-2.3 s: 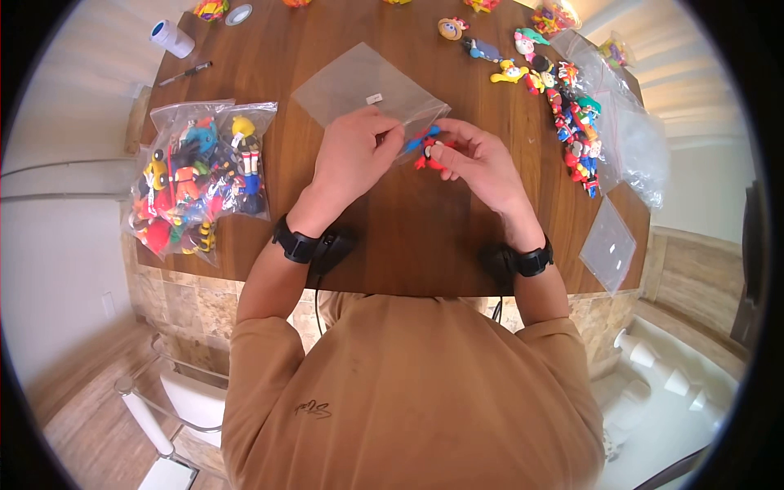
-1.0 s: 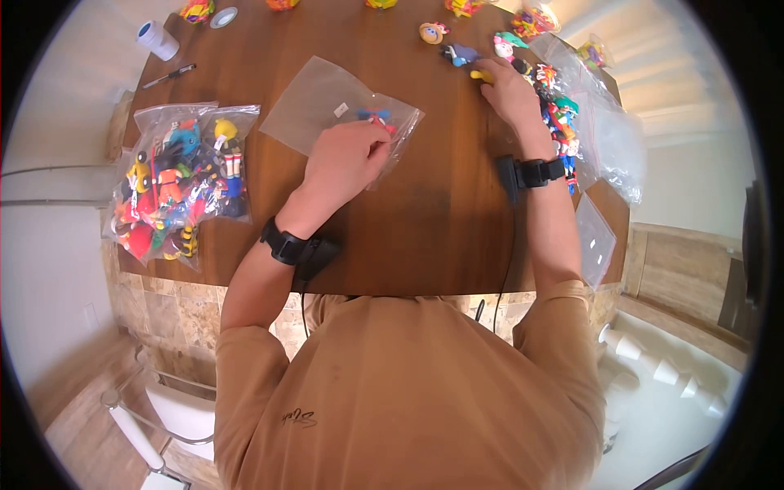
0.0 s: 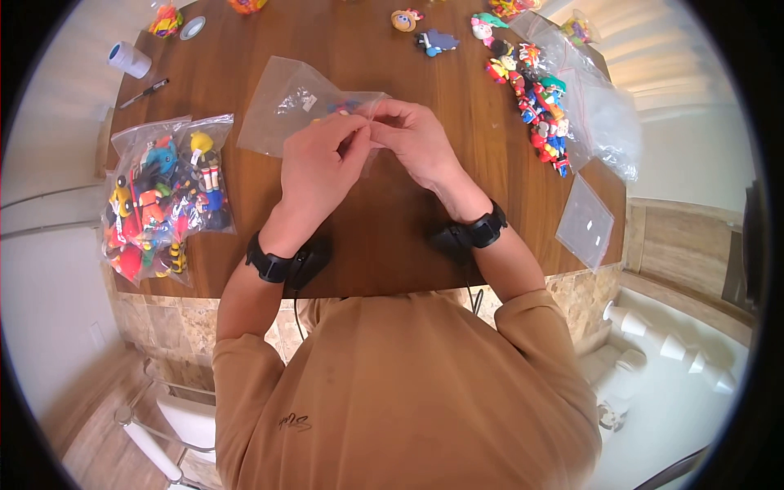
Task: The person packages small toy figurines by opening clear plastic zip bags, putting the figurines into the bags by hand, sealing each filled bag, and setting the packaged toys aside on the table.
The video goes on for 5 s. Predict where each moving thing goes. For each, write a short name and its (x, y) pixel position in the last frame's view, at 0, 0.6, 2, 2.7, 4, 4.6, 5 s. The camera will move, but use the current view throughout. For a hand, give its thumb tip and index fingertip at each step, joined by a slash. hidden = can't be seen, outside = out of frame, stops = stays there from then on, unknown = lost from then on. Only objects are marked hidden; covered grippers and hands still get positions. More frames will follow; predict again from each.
clear plastic zip bag: (309, 110) (305, 104) (300, 100) (302, 91) (298, 92) (302, 105) (307, 105)
blue-grey figurine with black hat: (436, 43) (432, 44) (317, 91) stops
round tan and orange figurine: (405, 20) (405, 20) (398, 20) (355, 119) hidden hidden hidden
red figurine: hidden hidden hidden hidden (371, 139) (313, 109) (313, 109)
left hand: (362, 131)/(361, 124) (361, 138)/(359, 137) (343, 132)/(341, 131) (346, 118)/(347, 111) (356, 128)/(357, 121) (347, 124)/(346, 120) (358, 134)/(353, 131)
right hand: (365, 132)/(355, 125) (439, 53)/(428, 37) (412, 29)/(395, 12) (356, 125)/(350, 119) (375, 144)/(371, 139) (423, 116)/(407, 105) (500, 82)/(498, 62)

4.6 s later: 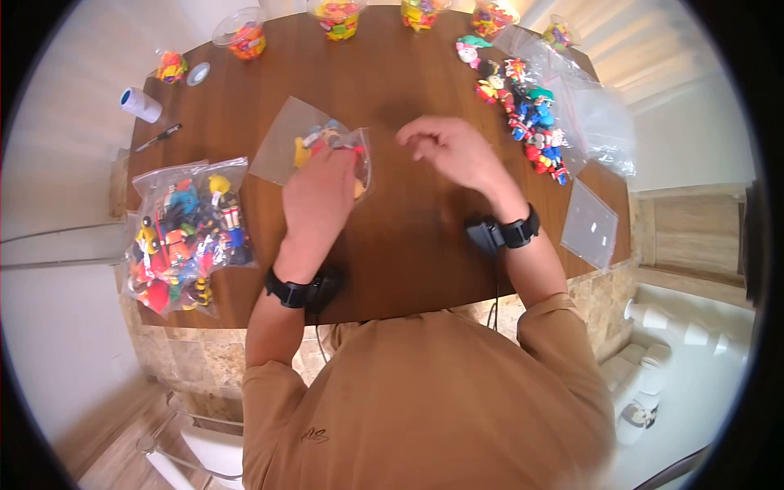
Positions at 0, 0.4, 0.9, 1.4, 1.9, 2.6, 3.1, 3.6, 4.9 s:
clear plastic zip bag: (310, 147) (315, 147) (307, 150) (316, 147) (309, 144) (290, 141) (302, 145) (311, 149) (373, 135)
yellow figurine: (301, 152) (301, 152) (301, 152) (301, 152) (301, 152) (301, 152) (262, 176) (275, 172) (374, 215)
red figurine: (318, 148) (318, 148) (318, 148) (318, 148) (318, 148) (318, 148) (275, 158) (277, 155) hidden
red and yellow figurine with green cap: (490, 88) (488, 91) (429, 142) (359, 168) (311, 144) (311, 144) (295, 150) (298, 152) hidden
small black figurine: (488, 67) (488, 67) (488, 67) (488, 67) (443, 95) (359, 156) (345, 156) (331, 156) hidden
left hand: (352, 162)/(351, 158) (363, 170)/(358, 167) (344, 165)/(339, 165) (353, 164)/(352, 157) (340, 165)/(335, 163) (344, 156)/(342, 149) (360, 167)/(361, 157) (326, 192)/(314, 192) (386, 192)/(372, 135)
right hand: (420, 147)/(405, 138) (490, 102)/(485, 82) (439, 156)/(426, 125) (361, 181)/(346, 155) (456, 87)/(443, 70) (360, 167)/(363, 154) (371, 171)/(353, 151) (367, 126)/(362, 119) (431, 150)/(416, 102)

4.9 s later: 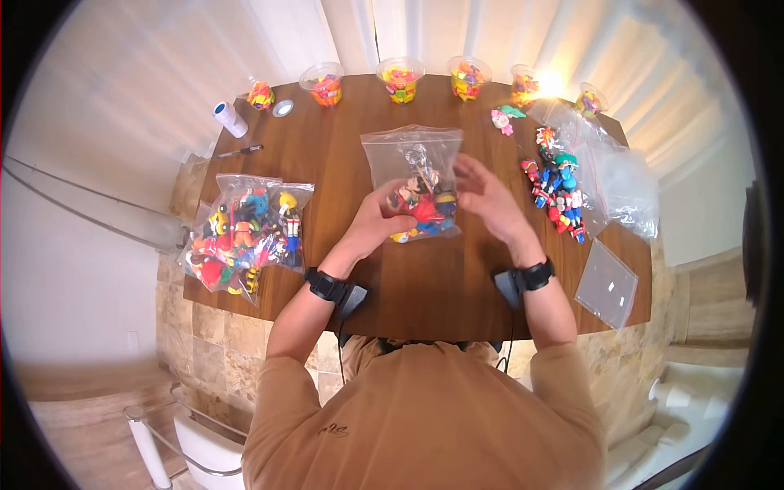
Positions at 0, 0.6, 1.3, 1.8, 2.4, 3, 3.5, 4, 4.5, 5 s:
clear plastic zip bag: (414, 181) (429, 194) (427, 199) (421, 227) (424, 239) (425, 249) (422, 252) (421, 256) (456, 243) (464, 243)
yellow figurine: (402, 234) hidden hidden (365, 262) (365, 273) (364, 275) (363, 274) (368, 274) hidden hidden
left hand: (418, 226)/(414, 182) (422, 229)/(422, 190) (418, 241)/(424, 204) (404, 215)/(407, 207) (427, 220)/(426, 202) (449, 221)/(429, 224) (447, 220)/(434, 225) (449, 224)/(443, 224) (457, 219)/(454, 217) (458, 216)/(459, 212)
right hand: (455, 196)/(450, 159) (434, 214)/(430, 193) (481, 183)/(472, 180) (484, 194)/(475, 190) (490, 203)/(485, 199) (483, 213)/(479, 206) (481, 215)/(480, 208) (482, 214)/(479, 207) (473, 223)/(470, 217) (471, 221)/(467, 216)

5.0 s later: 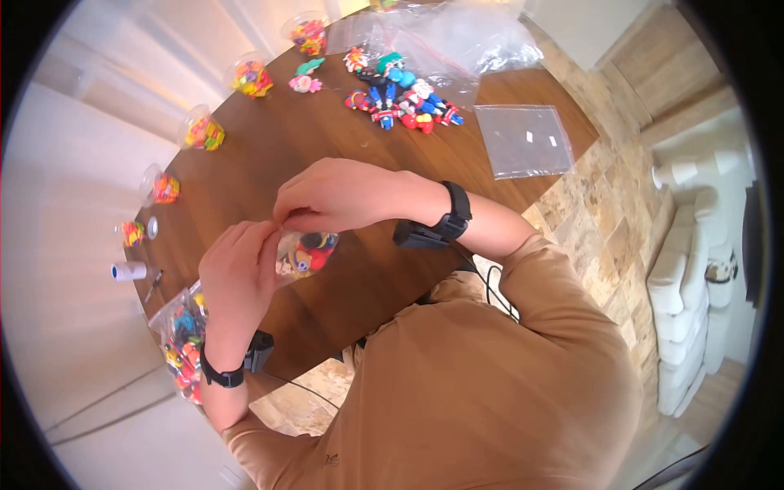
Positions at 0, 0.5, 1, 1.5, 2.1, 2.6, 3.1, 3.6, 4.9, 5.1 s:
clear plastic zip bag: (301, 250) (303, 248) (294, 250) (285, 256) (288, 253) (281, 252) (283, 251) (282, 250) (268, 261) (266, 266)
yellow figurine: hidden hidden hidden hidden hidden (274, 279) (275, 278) (274, 278) (270, 289) (267, 293)
left hand: (274, 236)/(271, 232) (269, 229)/(269, 223) (270, 235)/(269, 229) (272, 241)/(271, 239) (276, 240)/(269, 233) (269, 242)/(262, 241) (267, 240)/(262, 239) (262, 240)/(259, 235) (243, 256)/(238, 254) (229, 272)/(222, 271)
right hand: (291, 227)/(289, 223) (284, 226)/(281, 218) (283, 229)/(279, 225) (286, 231)/(282, 226) (292, 225)/(288, 221) (286, 219)/(283, 214) (288, 216)/(285, 211) (285, 218)/(282, 212) (273, 224)/(269, 219) (283, 212)/(275, 207)

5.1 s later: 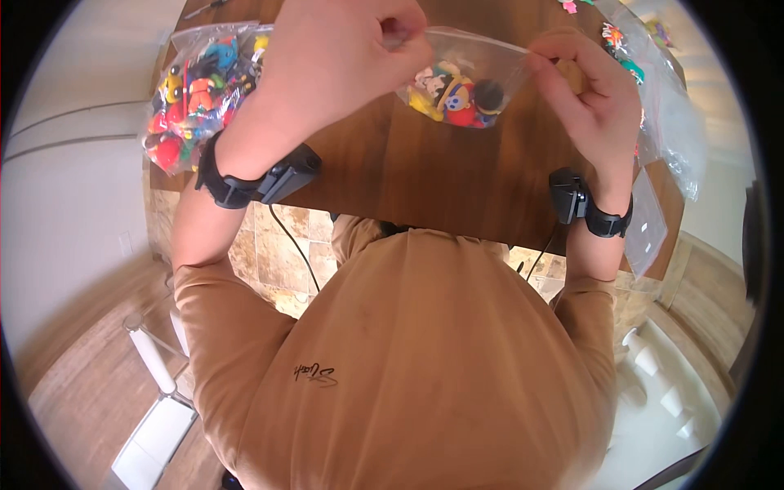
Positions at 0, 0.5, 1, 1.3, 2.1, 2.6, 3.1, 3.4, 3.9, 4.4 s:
clear plastic zip bag: (463, 80) (426, 73) (459, 76) (477, 78) (149, 82) (139, 79) (157, 110) (180, 95) (180, 79) (206, 85)
clear plastic zip bag: (646, 227) (646, 227) (646, 227) (646, 227) (646, 227) (646, 227) (646, 227) (646, 227) (650, 228) (688, 232)
left hand: (413, 34)/(407, 25) (339, 37)/(335, 32) (420, 129)/(430, 46) (467, 112)/(472, 73) (161, 96)/(128, 84) (150, 63)/(138, 72) (156, 61)/(159, 60) (172, 58)/(169, 56) (183, 44)/(193, 46) (214, 53)/(205, 43)
right hand: (540, 64)/(537, 52) (546, 62)/(542, 50) (553, 52)/(549, 38) (586, 87)/(578, 64) (671, 215)/(676, 198) (648, 236)/(661, 235) (646, 241)/(656, 238) (643, 243)/(660, 246) (654, 258)/(659, 258) (681, 279)/(687, 271)

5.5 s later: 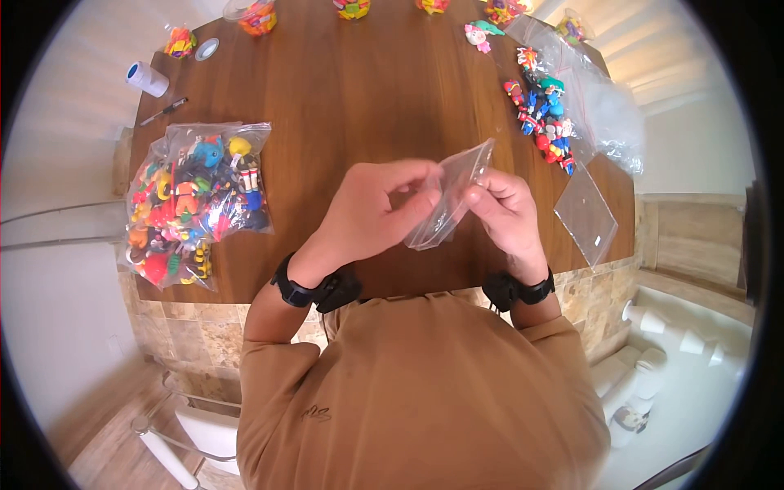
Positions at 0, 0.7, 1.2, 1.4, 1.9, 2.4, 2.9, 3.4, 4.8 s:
clear plastic zip bag: (448, 194) (390, 112) (366, 141) (363, 135) (373, 136) (364, 137) (364, 137) (370, 146) (350, 136)
white and red figurine: (562, 130) (562, 130) (556, 134) (595, 128) (444, 174) (412, 151) (408, 159) (430, 164) (406, 183)
red and yellow figurine: (548, 148) (548, 148) (548, 148) (548, 148) (548, 148) (548, 148) (548, 148) (548, 148) (479, 179)
left hand: (442, 207)/(440, 190) (378, 144)/(376, 143) (404, 173)/(399, 169) (399, 161)/(393, 160) (405, 165)/(408, 157) (403, 161)/(409, 151) (396, 154)/(398, 147) (404, 161)/(407, 156) (377, 157)/(380, 151)
right hand: (456, 201)/(455, 206) (523, 159)/(528, 125) (564, 144)/(559, 127) (578, 142)/(581, 122) (448, 188)/(449, 158) (417, 167)/(419, 146) (414, 158)/(418, 157) (455, 142)/(447, 170) (490, 182)/(481, 162)

